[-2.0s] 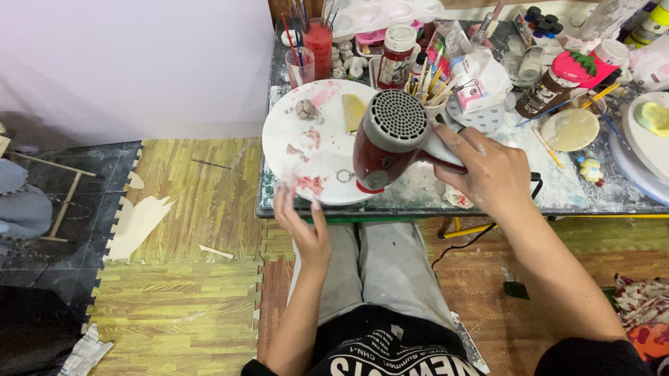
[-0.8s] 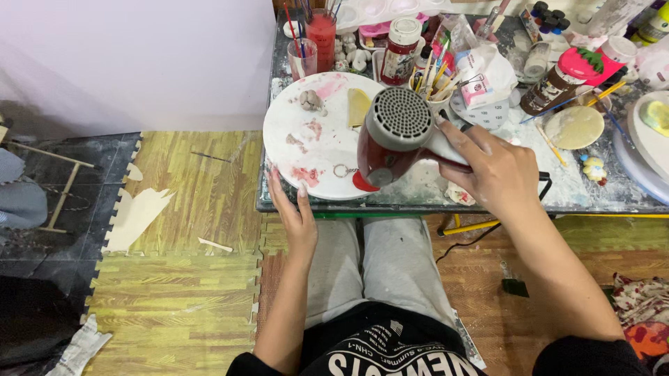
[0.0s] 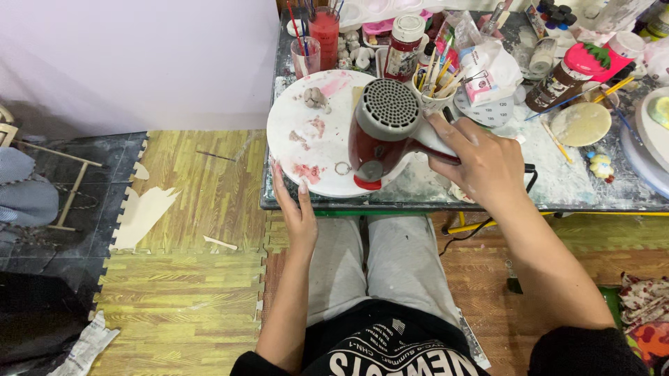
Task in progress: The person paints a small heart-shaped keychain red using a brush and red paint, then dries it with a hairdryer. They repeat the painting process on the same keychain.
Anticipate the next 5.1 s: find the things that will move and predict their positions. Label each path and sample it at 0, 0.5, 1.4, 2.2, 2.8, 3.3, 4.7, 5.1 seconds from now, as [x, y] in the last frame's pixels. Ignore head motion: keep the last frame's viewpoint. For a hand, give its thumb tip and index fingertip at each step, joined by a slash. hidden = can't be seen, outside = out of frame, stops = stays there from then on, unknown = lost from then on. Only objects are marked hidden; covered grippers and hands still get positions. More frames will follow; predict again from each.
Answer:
red and silver hairdryer: [391, 131] [397, 132] [528, 119] stops
red heart keychain: [365, 183] [365, 183] [365, 183] [365, 183] [361, 182] [377, 197] [366, 200] [373, 203]
left hand: [302, 185]/[278, 165] [301, 185]/[278, 165] [323, 198]/[323, 174] [321, 199]/[322, 176] [325, 209]/[323, 192] [333, 206]/[354, 193] [345, 198]/[384, 197] [354, 203]/[386, 196]
right hand: [432, 164]/[431, 115] [437, 168]/[440, 117] [517, 146]/[536, 144] [370, 205]/[385, 158] [364, 199]/[379, 158] [372, 211]/[409, 176] [387, 230]/[402, 189] [393, 219]/[401, 193]

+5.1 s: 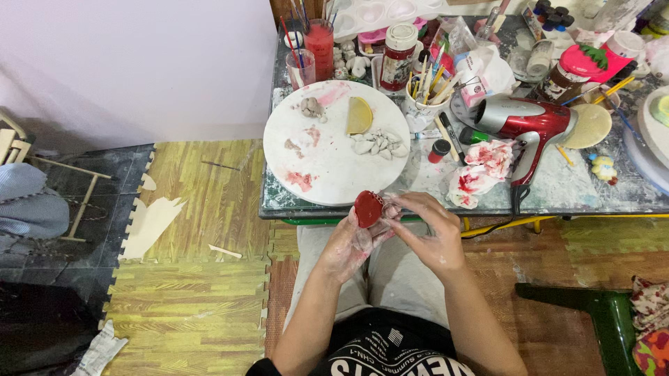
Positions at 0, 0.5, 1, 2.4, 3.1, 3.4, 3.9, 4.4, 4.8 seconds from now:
red heart keychain: [368, 209] [372, 214] [373, 220] [389, 222] [377, 215] [377, 219] [384, 220] [376, 221] [375, 221]
left hand: [350, 209]/[383, 201] [354, 213]/[386, 210] [354, 222]/[386, 212] [385, 224]/[395, 214] [357, 195]/[377, 187] [359, 197]/[378, 187] [359, 201]/[384, 192] [355, 190]/[384, 178] [356, 188]/[382, 177]
right hand: [389, 224]/[396, 198] [414, 205]/[410, 201] [406, 199]/[402, 190] [398, 202]/[397, 194] [378, 238]/[391, 201] [378, 241]/[387, 204] [381, 238]/[397, 205] [373, 240]/[390, 208] [373, 241]/[392, 205]

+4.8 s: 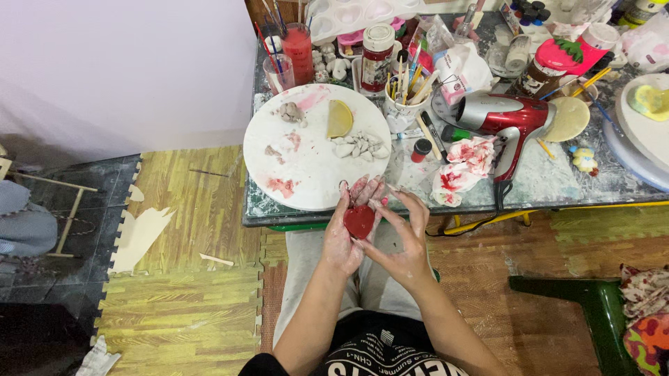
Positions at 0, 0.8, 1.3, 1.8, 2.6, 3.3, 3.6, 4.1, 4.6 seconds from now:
red heart keychain: [360, 221] [369, 217] [369, 220] [370, 218] [375, 213] [380, 210] [379, 212] [376, 210] [367, 204]
left hand: [339, 189]/[366, 177] [345, 199]/[375, 200] [352, 204]/[376, 205] [356, 204]/[375, 207] [360, 204]/[368, 204] [360, 209]/[379, 209] [356, 204]/[382, 204] [353, 204]/[382, 200] [346, 203]/[372, 196]
right hand: [359, 242]/[375, 205] [368, 237]/[379, 203] [367, 237]/[378, 205] [370, 235]/[378, 203] [371, 230]/[381, 201] [376, 228]/[390, 194] [373, 232]/[389, 198] [373, 232]/[392, 195] [378, 245]/[391, 242]

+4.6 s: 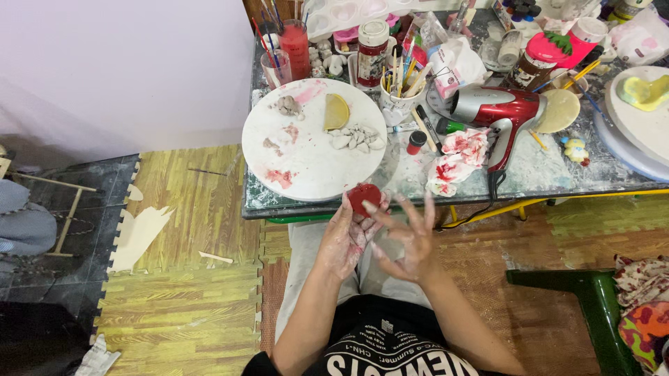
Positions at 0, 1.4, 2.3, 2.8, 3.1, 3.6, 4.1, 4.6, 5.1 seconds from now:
right hand: [375, 238]/[387, 235] [367, 243]/[377, 232] [372, 227]/[380, 221] [383, 243]/[393, 234] [382, 249]/[393, 243] [372, 257]/[382, 244] [378, 239]/[382, 232] [367, 249]/[371, 241] [364, 241]/[375, 223]

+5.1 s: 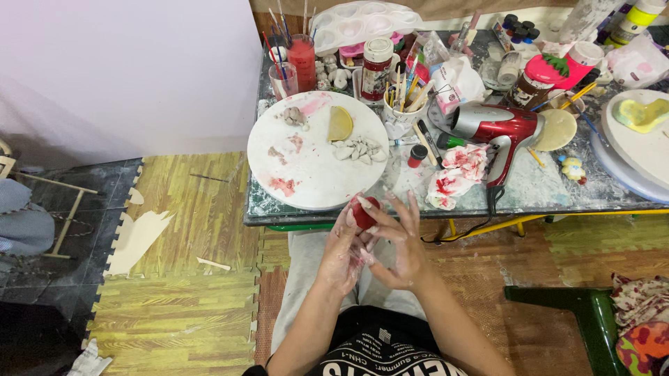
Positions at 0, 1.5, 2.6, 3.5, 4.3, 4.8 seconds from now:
red heart keychain: [365, 213] [364, 219] [359, 209] [368, 217] [390, 234] [395, 236]
left hand: [347, 214]/[363, 196] [355, 221]/[352, 193] [337, 208]/[362, 201] [373, 232]/[331, 185] [399, 255]/[374, 213] [387, 257]/[388, 240]
right hand: [367, 248]/[378, 230] [371, 243]/[382, 224] [365, 254]/[368, 226] [401, 227]/[406, 202] [407, 226]/[381, 212] [410, 219]/[379, 214]

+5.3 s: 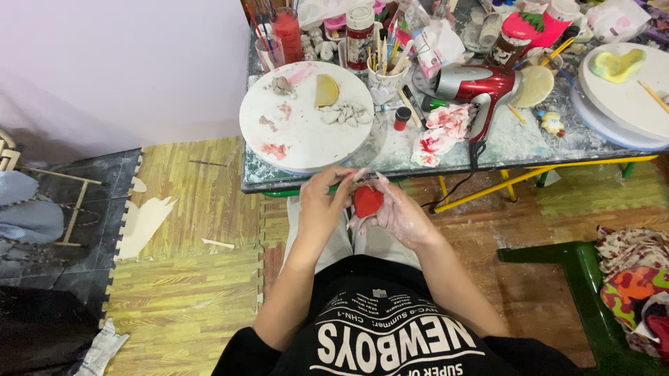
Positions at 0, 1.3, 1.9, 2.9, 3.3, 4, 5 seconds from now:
red heart keychain: [367, 201] [359, 173] [354, 168] [346, 177] [346, 177] [348, 184] [349, 188]
left hand: [351, 177]/[352, 170] [321, 145]/[313, 130] [335, 166]/[360, 168] [328, 164]/[347, 157] [320, 163]/[340, 158] [331, 163]/[350, 156] [336, 164]/[355, 162]
right hand: [386, 176]/[354, 183] [350, 188]/[363, 156] [344, 178]/[357, 146] [347, 192]/[354, 159] [345, 193]/[353, 156] [369, 182]/[358, 168] [364, 184]/[355, 169]

